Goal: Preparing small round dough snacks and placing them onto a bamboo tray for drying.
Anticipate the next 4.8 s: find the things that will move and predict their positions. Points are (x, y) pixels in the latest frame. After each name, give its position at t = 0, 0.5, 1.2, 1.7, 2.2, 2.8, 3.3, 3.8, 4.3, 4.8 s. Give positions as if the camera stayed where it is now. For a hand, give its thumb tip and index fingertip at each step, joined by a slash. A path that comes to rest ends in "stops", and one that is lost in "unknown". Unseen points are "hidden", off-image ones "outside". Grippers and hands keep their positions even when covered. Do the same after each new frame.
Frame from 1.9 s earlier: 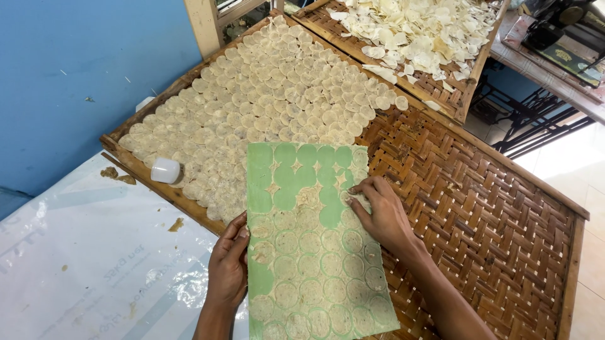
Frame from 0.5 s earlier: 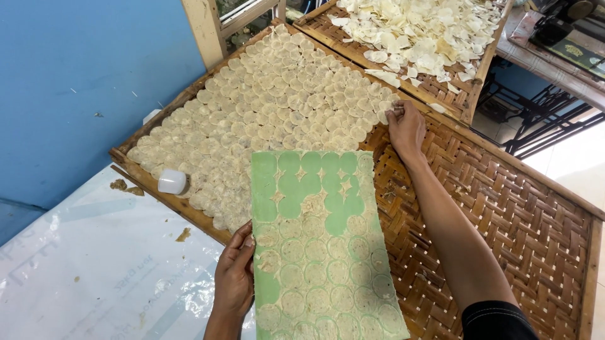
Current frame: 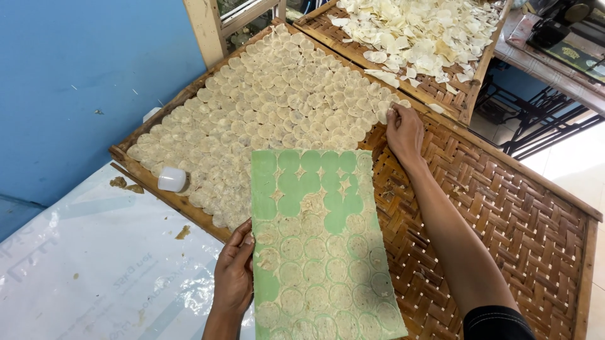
right hand: (391, 112)/(393, 106) (363, 158)/(363, 150) (328, 199)/(327, 192) (337, 191)/(337, 185) (317, 211)/(318, 203) (315, 216)/(318, 206) (333, 196)/(330, 190) (354, 188)/(343, 174) (326, 203)/(311, 190) (322, 209)/(321, 204)

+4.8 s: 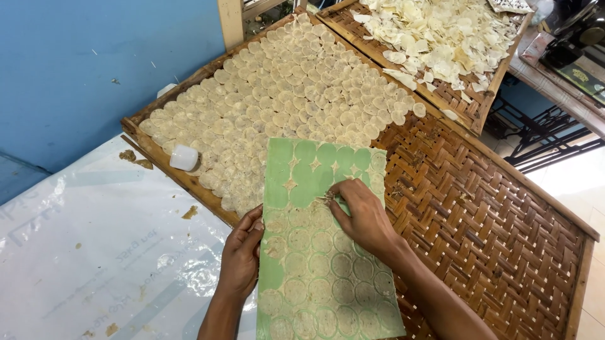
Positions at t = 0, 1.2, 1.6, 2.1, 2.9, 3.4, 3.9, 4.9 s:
round dough snack: (324, 198) (416, 113) (414, 114) stops
round dough snack: (321, 219) (324, 219) (323, 220) (320, 219) (321, 217) (322, 223) (381, 161) (396, 124)
right hand: (333, 202)/(332, 197) (412, 116)/(417, 114) (416, 118)/(421, 108) (365, 162)/(363, 158) (326, 224)/(329, 217) (328, 233)/(325, 227) (392, 162)/(392, 153) (395, 124)/(401, 116)

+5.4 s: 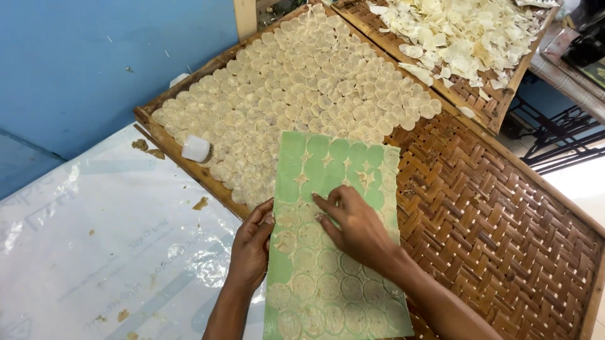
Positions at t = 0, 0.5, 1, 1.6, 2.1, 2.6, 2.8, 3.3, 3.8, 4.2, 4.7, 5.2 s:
round dough snack: (308, 213) (310, 218) (331, 197) (412, 140) (427, 120) (424, 120) (424, 120) (424, 120) (424, 120) (424, 120) hidden hidden
round dough snack: (308, 235) (307, 237) (308, 237) (310, 237) (310, 237) (308, 235) (309, 234) (311, 235) (363, 183) (414, 143) (419, 126) (420, 127)
right hand: (317, 216)/(313, 201) (314, 223)/(317, 219) (345, 204)/(344, 195) (415, 139)/(418, 136) (426, 121)/(428, 120) (426, 120)/(441, 106) (358, 192)/(352, 181) (317, 240)/(318, 232) (372, 186)/(373, 181) (417, 146)/(419, 139) (421, 125)/(424, 119) (355, 195)/(353, 189)

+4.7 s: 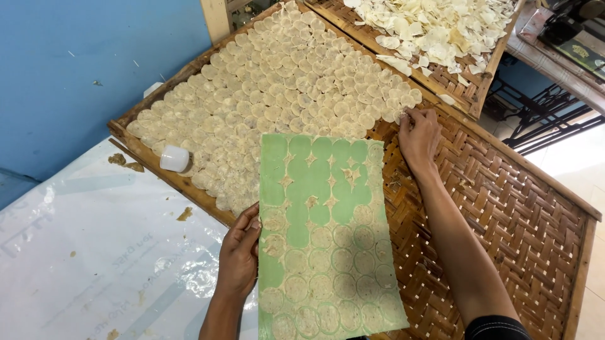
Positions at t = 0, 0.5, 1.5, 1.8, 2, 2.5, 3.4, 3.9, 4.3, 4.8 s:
round dough snack: (320, 236) (320, 239) (339, 214) (389, 158) (390, 141) (388, 125) stops
right hand: (403, 117)/(407, 111) (338, 194)/(336, 189) (352, 216)/(352, 210) (396, 157)/(398, 153) (394, 137)/(398, 134) (391, 123)/(393, 117) (400, 118)/(400, 110) (292, 228)/(284, 214) (286, 233)/(285, 219) (282, 230)/(281, 218)

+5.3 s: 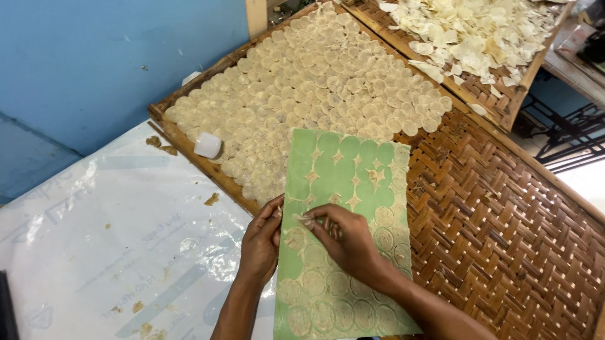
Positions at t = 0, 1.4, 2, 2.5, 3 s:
green plastic mold sheet: (347, 234) (348, 234) (349, 234) (350, 235) (349, 267)
round dough snack: (304, 220) (432, 123) (430, 129) stops
left hand: (280, 214)/(290, 197) (280, 215)/(289, 196) (282, 215)/(289, 197) (283, 215)/(291, 197) (291, 213)/(298, 210)
right hand: (310, 226)/(308, 217) (431, 129)/(433, 120) (424, 133)/(426, 129) (426, 129)/(436, 112) (426, 197)/(435, 175)

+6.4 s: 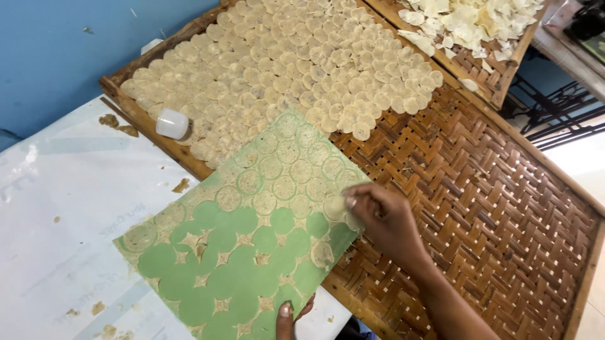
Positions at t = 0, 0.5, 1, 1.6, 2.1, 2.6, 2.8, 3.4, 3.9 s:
round dough snack: (336, 205) (384, 127) (389, 113) stops
round dough snack: hidden hidden (335, 205) (337, 204) (337, 209) (337, 209) (336, 210) (392, 144) (414, 113)
right hand: (351, 205)/(347, 196) (386, 126)/(388, 121) (396, 107)/(400, 96) (348, 214)/(343, 200) (339, 217)/(342, 203) (340, 214)/(345, 196) (339, 219)/(339, 206) (397, 145)/(398, 139) (414, 111)/(416, 109)

